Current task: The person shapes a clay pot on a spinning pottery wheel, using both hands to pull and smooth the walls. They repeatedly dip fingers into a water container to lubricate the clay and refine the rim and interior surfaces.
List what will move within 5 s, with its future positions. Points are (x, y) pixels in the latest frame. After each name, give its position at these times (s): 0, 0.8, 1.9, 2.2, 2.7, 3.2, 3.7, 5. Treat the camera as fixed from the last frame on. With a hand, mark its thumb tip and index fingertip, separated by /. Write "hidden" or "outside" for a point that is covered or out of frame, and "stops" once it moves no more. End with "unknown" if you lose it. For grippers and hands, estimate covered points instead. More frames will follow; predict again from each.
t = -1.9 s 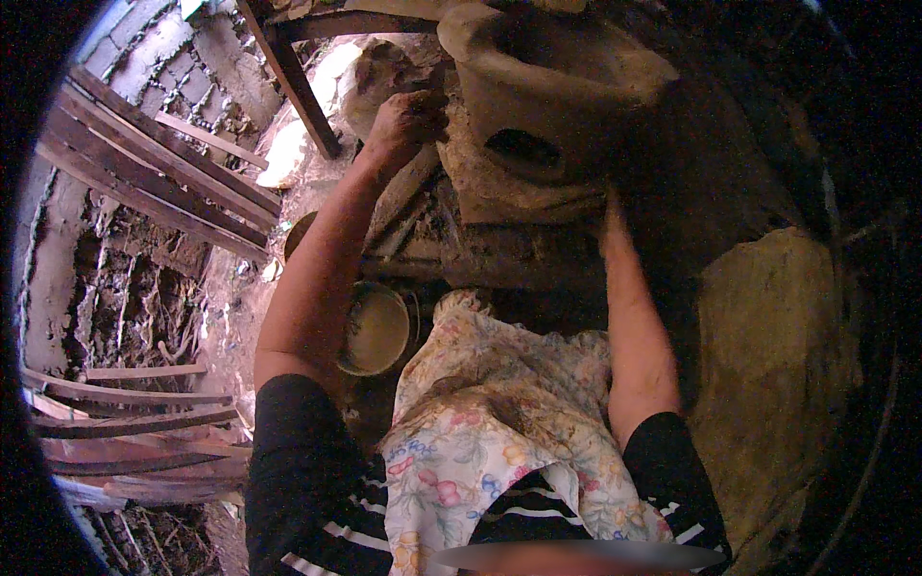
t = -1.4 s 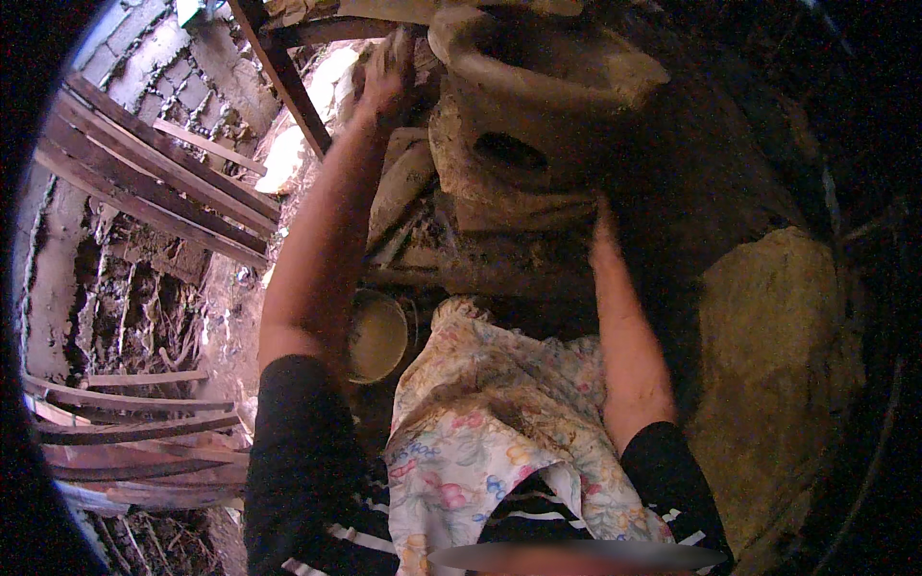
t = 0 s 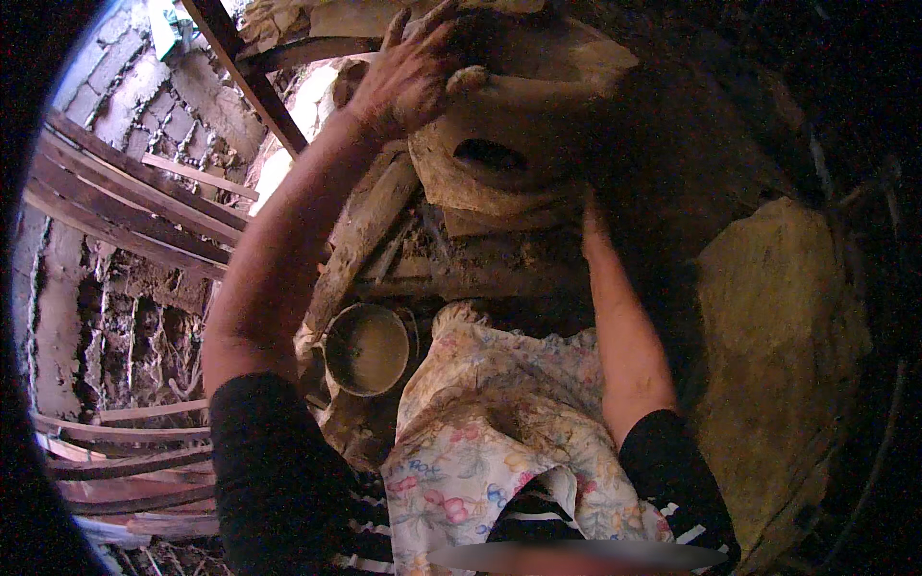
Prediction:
clay pot with rim lugs: (519, 95) (523, 97) (512, 90) (512, 87) (510, 85) (507, 82) (503, 77) (507, 74)
left hand: (467, 71)/(480, 36) (466, 40)/(494, 13) (529, 111)/(497, 38) (497, 99)/(488, 43) (488, 104)/(489, 44) (451, 97)/(442, 35) (433, 99)/(410, 43) (416, 82)/(410, 68)

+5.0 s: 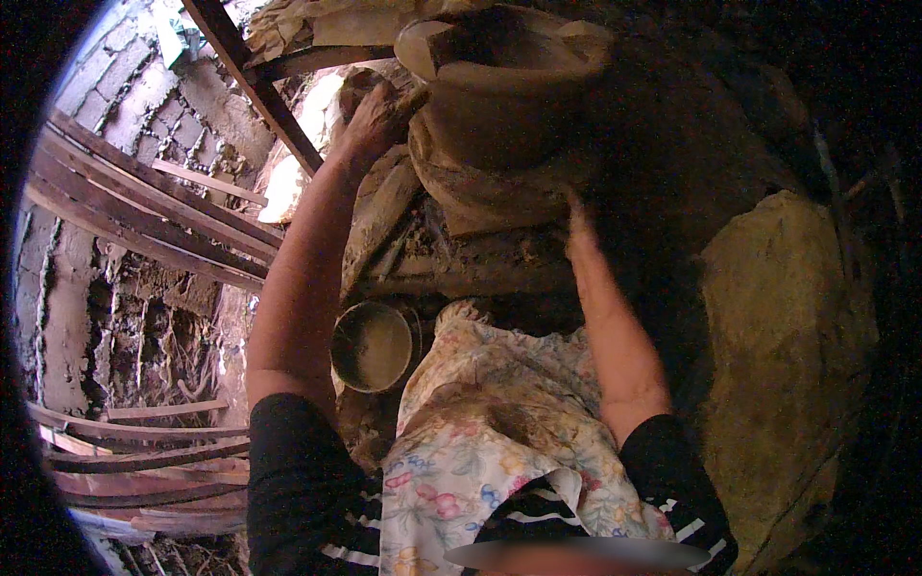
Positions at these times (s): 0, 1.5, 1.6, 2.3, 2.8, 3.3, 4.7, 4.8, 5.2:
clay pot with rim lugs: (504, 84) (506, 99) (506, 98) (509, 103) (509, 106) hidden (508, 78) stops
sack-covered pottery wheel: (498, 187) hidden hidden hidden hidden hidden (533, 202) (534, 206) (520, 204)
left hand: (413, 94)/(408, 80) (430, 115)/(468, 57) (426, 118)/(463, 57) (450, 139)/(482, 83) (497, 147)/(487, 81) (458, 159)/(459, 158) (475, 15)/outside (526, 48)/outside (398, 32)/(379, 17)

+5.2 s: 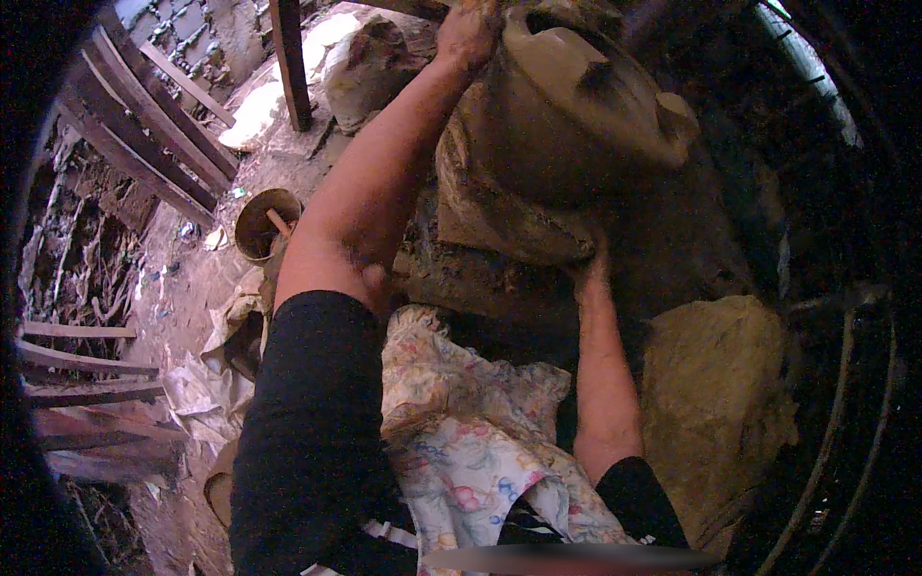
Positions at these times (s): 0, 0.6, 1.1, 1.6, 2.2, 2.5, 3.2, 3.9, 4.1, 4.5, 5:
clay pot with rim lugs: (579, 107) (580, 113) (586, 114) (580, 120) (568, 119) (553, 117) (558, 120) (555, 112) (555, 111) (556, 117) (562, 119)
sack-covered pottery wheel: (521, 213) (529, 211) (524, 210) (517, 214) (513, 217) (498, 211) (483, 205) (498, 214) (496, 213) stops
left hand: (506, 14)/outside (281, 267)/(283, 263) (334, 294)/(309, 271) (336, 275)/(332, 254) (332, 386)/(325, 368) (316, 280)/(306, 247) (543, 77)/(550, 60) (626, 174)/(625, 152) (627, 171)/(622, 151) (585, 167)/(608, 121) (569, 138)/(575, 106)
right hand: (600, 228)/(581, 224) (606, 217)/(583, 209) (614, 223)/(589, 215) (606, 231)/(584, 223) (592, 234)/(578, 233) (578, 233)/(563, 231) (566, 233)/(559, 227) (552, 227)/(558, 227) (528, 226)/(550, 228) (584, 229)/(572, 225) (573, 234)/(567, 231)

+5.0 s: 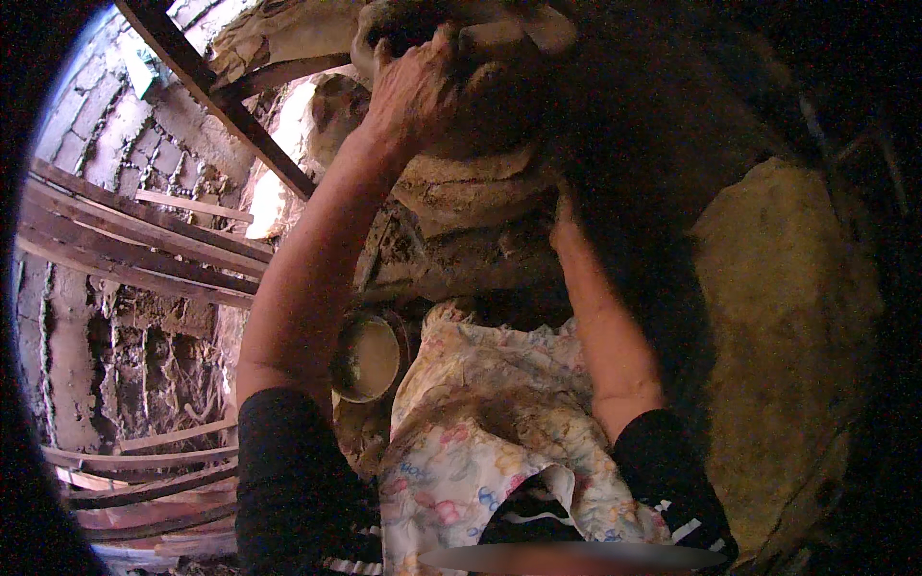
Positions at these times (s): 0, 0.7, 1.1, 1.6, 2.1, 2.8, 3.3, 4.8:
clay pot with rim lugs: (464, 69) (470, 68) (470, 66) (478, 71) (483, 74) (486, 76) (486, 69) (497, 67)
sack-covered pottery wheel: (470, 184) (465, 187) (466, 185) (463, 176) (463, 183) (480, 188) (488, 186) (493, 187)
left hand: (454, 82)/(444, 52) (446, 52)/(433, 5) (478, 85)/(483, 49) (569, 107)/(575, 79) (438, 71)/(437, 24) (457, 137)/(461, 51) (498, 150)/(497, 67) (441, 36)/(370, 9)
right hand: (556, 169)/(559, 171) (553, 182)/(556, 181) (553, 185)/(552, 184) (521, 187)/(531, 185) (521, 185)/(532, 183) (556, 175)/(547, 179) (566, 164)/(552, 169) (566, 179)/(559, 187)

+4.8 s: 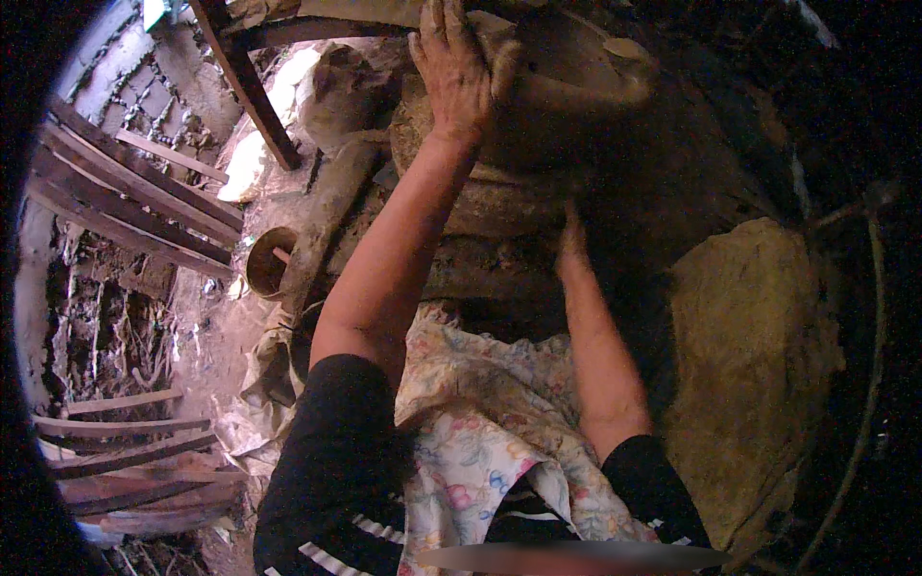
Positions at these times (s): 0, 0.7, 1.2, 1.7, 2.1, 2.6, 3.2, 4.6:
clay pot with rim lugs: (542, 81) (538, 81) (539, 80) (532, 82) (527, 99) (515, 121) (532, 82) (562, 84)
sack-covered pottery wheel: (496, 193) (498, 196) (487, 192) (476, 190) (477, 192) (476, 184) (492, 184) (507, 183)
left hand: (515, 40)/outside (510, 31)/outside (416, 15)/(403, 7) (514, 40)/(505, 18) (566, 92)/(567, 54) (386, 232)/(383, 210) (364, 257)/(360, 241) (341, 341)/(319, 330)
right hand: (570, 200)/(558, 205) (585, 202)/(552, 209) (569, 203)/(563, 203) (563, 203)/(557, 199) (561, 198)/(558, 195) (568, 192)/(553, 196) (591, 185)/(578, 191) (609, 178)/(591, 180)

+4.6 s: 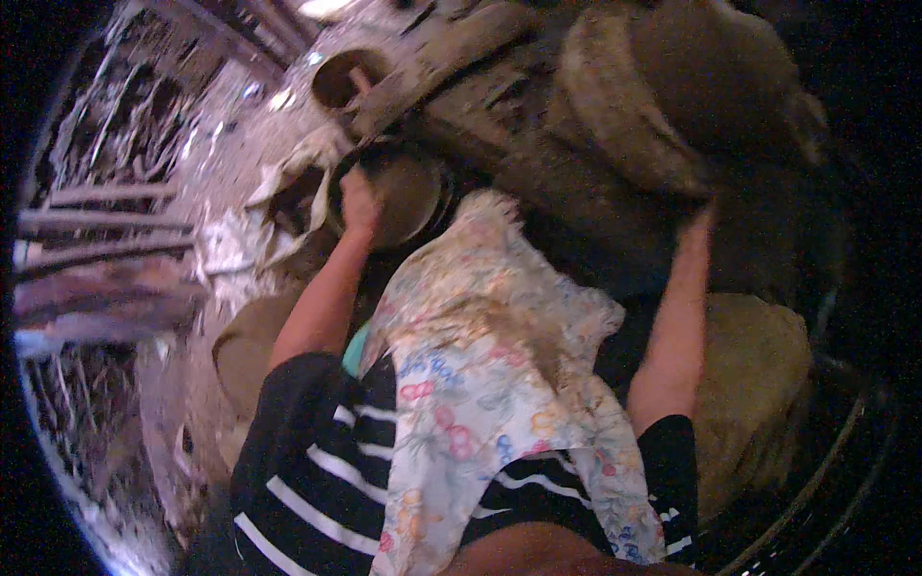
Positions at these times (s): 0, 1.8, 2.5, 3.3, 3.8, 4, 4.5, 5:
clay pot with rim lugs: (723, 81) (716, 61) (711, 65) (701, 49) (684, 35) (693, 40) (706, 56) (705, 61)
sack-covered pottery wheel: (622, 124) (626, 120) (629, 128) (620, 118) (610, 113) (610, 109) (610, 111) (607, 116)
left hand: (380, 184)/(361, 163) (379, 214)/(374, 214) (393, 227)/(392, 224) (375, 155)/(379, 154) unknown
right hand: (717, 183)/(696, 172) (705, 161)/(683, 148) (707, 171)/(692, 161) (715, 186)/(693, 175) (716, 163)/(699, 146) (708, 164)/(693, 149) (682, 175)/(679, 170) (676, 179)/(669, 171)

